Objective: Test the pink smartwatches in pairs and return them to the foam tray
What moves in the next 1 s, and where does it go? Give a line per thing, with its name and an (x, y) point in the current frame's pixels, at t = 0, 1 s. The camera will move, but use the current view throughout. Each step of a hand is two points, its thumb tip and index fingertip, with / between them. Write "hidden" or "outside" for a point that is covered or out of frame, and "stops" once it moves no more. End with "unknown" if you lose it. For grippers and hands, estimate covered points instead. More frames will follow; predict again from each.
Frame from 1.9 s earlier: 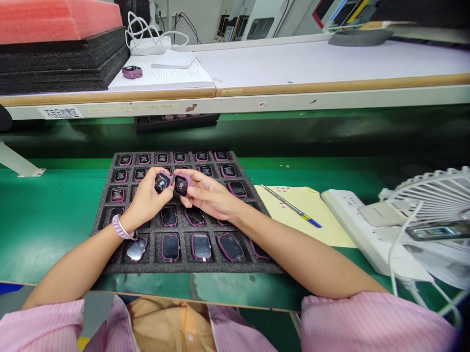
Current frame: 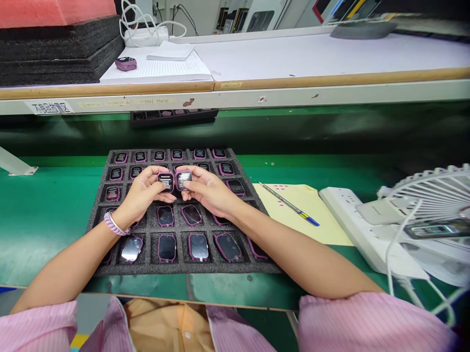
right hand: (181, 187)/(177, 171) (184, 175)/(181, 172)

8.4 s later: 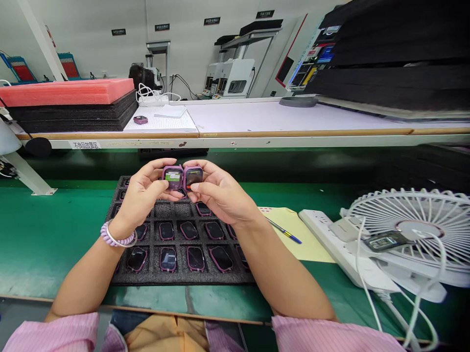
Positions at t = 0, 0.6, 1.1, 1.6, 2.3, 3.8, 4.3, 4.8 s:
pink smartwatch: (173, 178) (165, 160) (157, 95) (155, 100) (169, 182) hidden hidden hidden
pink smartwatch: (193, 178) (197, 160) (206, 91) (203, 91) (189, 186) hidden (201, 194) (202, 197)
left hand: (173, 182)/(175, 162) (164, 167)/(165, 138) (169, 125)/(157, 71) (176, 126)/(159, 79) (177, 184)/(170, 164) unknown
right hand: (189, 190)/(185, 167) (198, 148)/(187, 146) (196, 101)/(185, 83) (191, 129)/(184, 86) (186, 184)/(182, 166) unknown

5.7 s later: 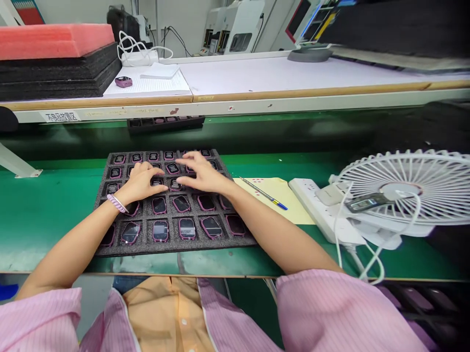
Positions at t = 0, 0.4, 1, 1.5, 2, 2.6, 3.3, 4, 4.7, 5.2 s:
pink smartwatch: hidden hidden (177, 158) (146, 153) (148, 168) stops
pink smartwatch: hidden (219, 181) (205, 167) (167, 159) (171, 168) stops
left hand: (164, 186)/(164, 174) (201, 184)/(193, 181) (183, 158)/(178, 158) (152, 158)/(151, 145) (154, 173)/(151, 159) stops
right hand: (180, 179)/(176, 163) (216, 177)/(224, 180) (198, 166)/(199, 167) (158, 166)/(158, 148) (166, 169)/(164, 157) (167, 171)/(165, 156) stops

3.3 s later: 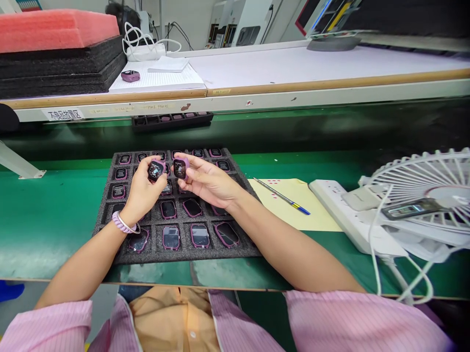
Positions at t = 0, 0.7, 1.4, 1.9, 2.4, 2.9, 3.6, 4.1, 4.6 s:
pink smartwatch: (156, 171) (156, 170) (157, 171) (157, 171) (158, 170) (157, 171) (163, 170) (165, 173) (165, 173)

